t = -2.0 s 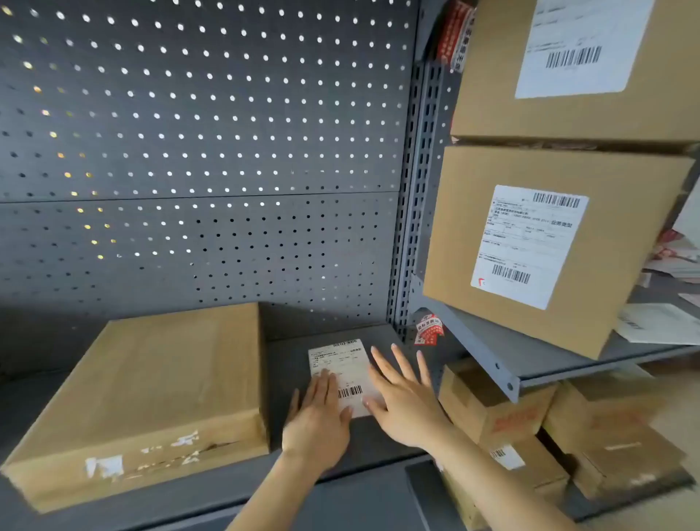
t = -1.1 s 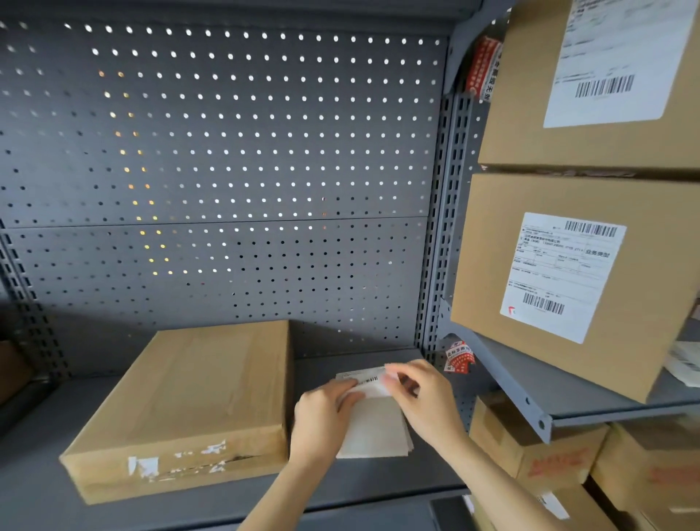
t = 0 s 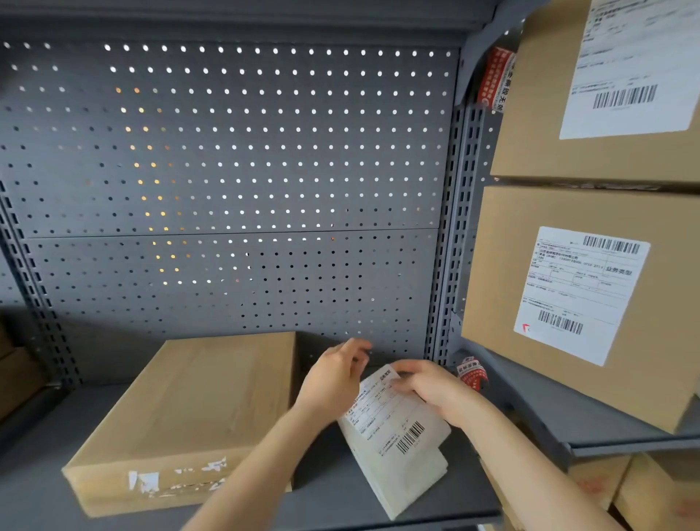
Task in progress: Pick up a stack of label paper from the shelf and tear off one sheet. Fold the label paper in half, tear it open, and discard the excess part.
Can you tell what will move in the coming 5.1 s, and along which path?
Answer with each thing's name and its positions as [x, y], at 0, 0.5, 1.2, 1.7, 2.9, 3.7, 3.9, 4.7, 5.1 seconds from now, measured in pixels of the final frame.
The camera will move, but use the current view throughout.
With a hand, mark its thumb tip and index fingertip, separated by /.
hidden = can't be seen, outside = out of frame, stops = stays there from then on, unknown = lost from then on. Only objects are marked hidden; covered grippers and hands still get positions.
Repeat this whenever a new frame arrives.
folded stack of label paper: [396, 449] [389, 428] [379, 428] [385, 434] [391, 438] [348, 409] stops
white printed shipping label: [392, 416] [400, 403] [402, 408] [401, 405] [426, 416] [323, 332] [276, 324] [167, 303] [160, 332]
left hand: [361, 356]/[369, 342] [382, 349]/[381, 359] [378, 347]/[376, 362] [376, 363]/[386, 356] [348, 360]/[361, 357] [304, 304]/[308, 304] [253, 294]/[259, 293] [147, 278]/[153, 274] [163, 297]/[148, 262]
right hand: [389, 386]/[377, 378] [400, 366]/[392, 372] [403, 383]/[404, 388] [411, 394]/[419, 404] [435, 409]/[432, 414] [343, 325]/[335, 333] [304, 318]/[300, 326] [215, 331]/[205, 335] [197, 322]/[190, 328]

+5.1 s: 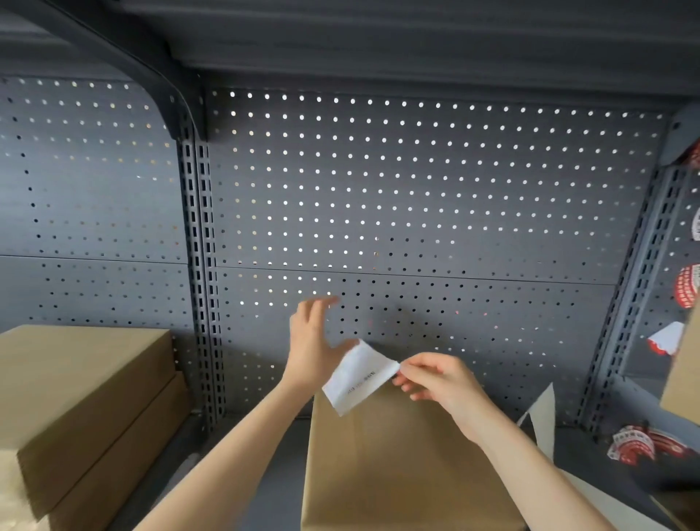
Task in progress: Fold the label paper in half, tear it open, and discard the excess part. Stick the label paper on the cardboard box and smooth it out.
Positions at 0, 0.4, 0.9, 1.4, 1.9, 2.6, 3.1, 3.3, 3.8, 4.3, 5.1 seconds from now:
white printed shipping label: [360, 376] [367, 409] [397, 362] [405, 358] [364, 355] [382, 363] [410, 382] [413, 383] [410, 381] [409, 378] [405, 345]
white label backing paper: hidden hidden [423, 362] [471, 361] [462, 355] [526, 410] [564, 467] [566, 471] [515, 441] [505, 433] [505, 433]
left hand: [357, 338]/[340, 300] [401, 372]/[394, 372] [378, 347]/[384, 354] [364, 339]/[369, 347] [314, 349]/[318, 351] [350, 343]/[356, 352] [386, 355]/[394, 366] [389, 357]/[397, 367] [385, 356]/[393, 366] [389, 347]/[392, 356] [426, 384]/[396, 367]
right hand: [402, 369]/[395, 375] [401, 374]/[392, 377] [439, 368]/[432, 372] [510, 364]/[502, 365] [516, 356]/[507, 356] [534, 374]/[528, 385] [580, 460]/[596, 474] [579, 467]/[593, 481] [529, 418]/[521, 424] [467, 347]/[462, 363] [432, 360]/[419, 360]

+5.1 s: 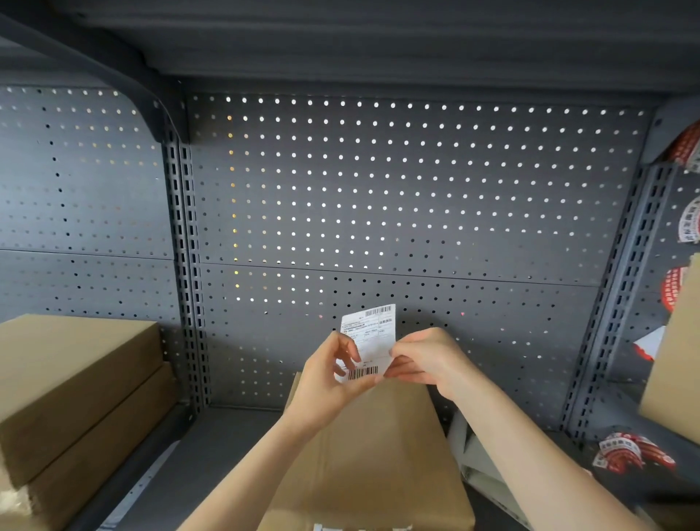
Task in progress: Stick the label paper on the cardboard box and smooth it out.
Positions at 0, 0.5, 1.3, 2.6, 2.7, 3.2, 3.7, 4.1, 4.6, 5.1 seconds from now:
white printed shipping label: [369, 342] [365, 340] [369, 391] [365, 408] [365, 408] [365, 413] [365, 417] [365, 423] [365, 429] [365, 430]
left hand: [384, 380]/[356, 362] [347, 359]/[345, 349] [342, 429]/[352, 393] [344, 461]/[352, 415] [344, 459]/[350, 411] [346, 443]/[344, 389] [348, 423]/[341, 379] [352, 404]/[341, 376] [357, 388]/[341, 363] [347, 375]/[335, 362]
right hand: [397, 357]/[385, 357] [397, 350]/[395, 352] [386, 451]/[390, 403] [385, 469]/[385, 393] [387, 467]/[385, 399] [383, 447]/[385, 394] [376, 429]/[379, 381] [375, 410]/[380, 384] [369, 391]/[380, 387] [370, 386]/[381, 389]

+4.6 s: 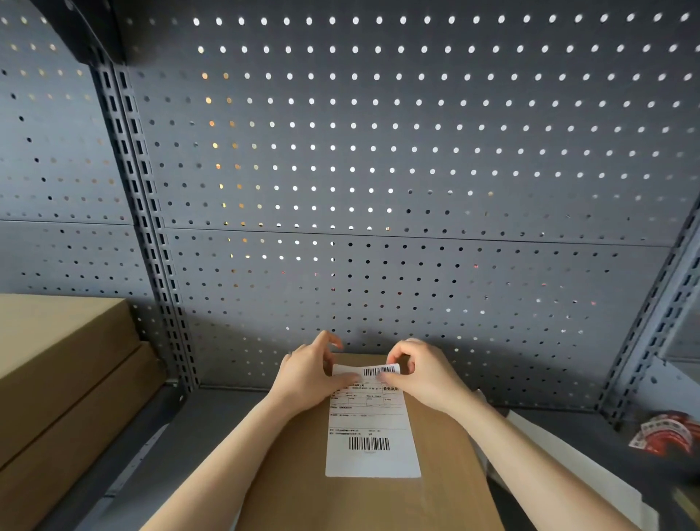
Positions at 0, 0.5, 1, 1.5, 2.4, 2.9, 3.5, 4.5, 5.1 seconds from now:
left hand: [361, 372]/[343, 342] [350, 356]/[336, 341] [334, 351]/[330, 343] [336, 347]/[311, 345] [359, 359]/[310, 351] [316, 370]/[312, 355] [362, 373]/[304, 349] [350, 382]/[312, 362] [358, 391]/[312, 358]
right hand: [376, 375]/[389, 370] [377, 369]/[390, 372] [388, 365]/[396, 371] [391, 346]/[420, 344] [380, 360]/[411, 356] [407, 366]/[416, 357] [370, 374]/[421, 364] [388, 386]/[428, 365] [382, 394]/[424, 367]

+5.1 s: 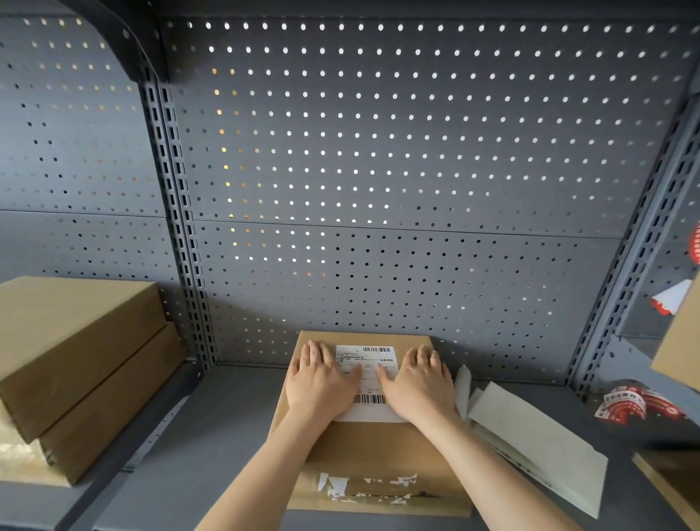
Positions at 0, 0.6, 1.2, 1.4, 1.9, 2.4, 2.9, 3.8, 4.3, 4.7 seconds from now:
left hand: [358, 359]/[319, 334] [350, 364]/[324, 340] [355, 372]/[327, 342] [339, 371]/[328, 343] [364, 379]/[323, 346] [351, 383]/[327, 349] [354, 388]/[324, 355] [349, 404]/[328, 360] [353, 410]/[358, 365] [367, 401]/[364, 361]
right hand: [379, 361]/[415, 342] [386, 368]/[413, 351] [388, 375]/[408, 353] [403, 374]/[406, 354] [375, 381]/[413, 359] [390, 383]/[408, 360] [386, 390]/[415, 364] [403, 400]/[405, 369] [398, 413]/[381, 370] [391, 406]/[370, 367]

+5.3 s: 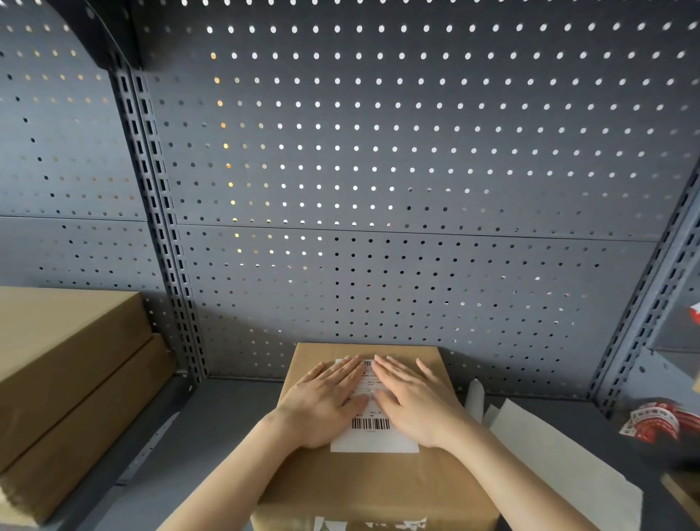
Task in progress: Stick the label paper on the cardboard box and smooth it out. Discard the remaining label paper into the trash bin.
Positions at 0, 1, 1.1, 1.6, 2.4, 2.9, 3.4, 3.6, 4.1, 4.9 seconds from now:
white label backing paper: [475, 401] [475, 401] [475, 401] [475, 401] [491, 416] [493, 409] [470, 357] [433, 364] [361, 377] [12, 484]
left hand: [366, 392]/[366, 356] [341, 388]/[332, 351] [346, 384]/[338, 347] [409, 381]/[404, 341] [444, 385]/[443, 349] [434, 376]/[434, 340] [418, 362]/[407, 313] [398, 361]/[380, 302] [333, 367]/[334, 345] outside
right hand: [373, 386]/[370, 354] [413, 384]/[416, 352] [419, 381]/[423, 350] [464, 380]/[469, 355] [458, 408]/[482, 396] [476, 398]/[487, 405] [467, 363]/[474, 367] [442, 372]/[443, 362] [385, 367]/[380, 353] [126, 424]/[119, 414]

